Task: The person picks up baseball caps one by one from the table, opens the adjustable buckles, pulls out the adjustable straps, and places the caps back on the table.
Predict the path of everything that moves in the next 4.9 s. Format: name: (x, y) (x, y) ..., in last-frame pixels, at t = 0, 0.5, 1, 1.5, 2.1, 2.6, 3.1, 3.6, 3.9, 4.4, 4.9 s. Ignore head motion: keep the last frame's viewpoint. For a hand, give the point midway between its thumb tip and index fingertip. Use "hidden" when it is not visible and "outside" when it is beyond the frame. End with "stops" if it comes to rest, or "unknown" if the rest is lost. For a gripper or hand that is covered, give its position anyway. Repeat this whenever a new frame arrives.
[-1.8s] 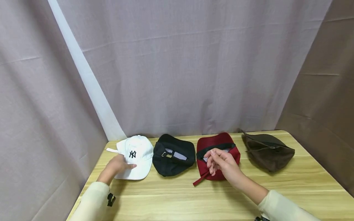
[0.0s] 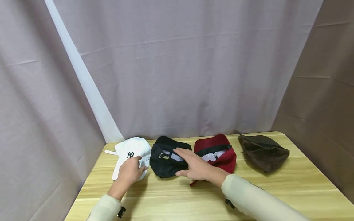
black baseball cap: (170, 158) (171, 156) (172, 155) (171, 156) (172, 158) (177, 165) (179, 166) stops
left hand: (151, 163) (151, 164) (151, 163) (150, 162) (162, 147) (179, 155) (183, 157) (184, 155) stops
right hand: (182, 161) (175, 171) (175, 167) (176, 161) (180, 159) (189, 158) (187, 157) (186, 155) (186, 155) (188, 160) (187, 160)

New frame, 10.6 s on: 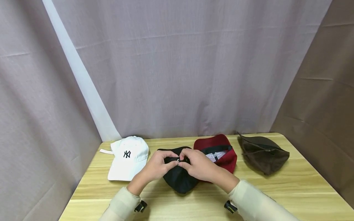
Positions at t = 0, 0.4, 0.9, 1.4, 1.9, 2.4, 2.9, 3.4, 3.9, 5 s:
right hand: (186, 162) (187, 164) (186, 163) (187, 164) (187, 164) (186, 166) (189, 167) stops

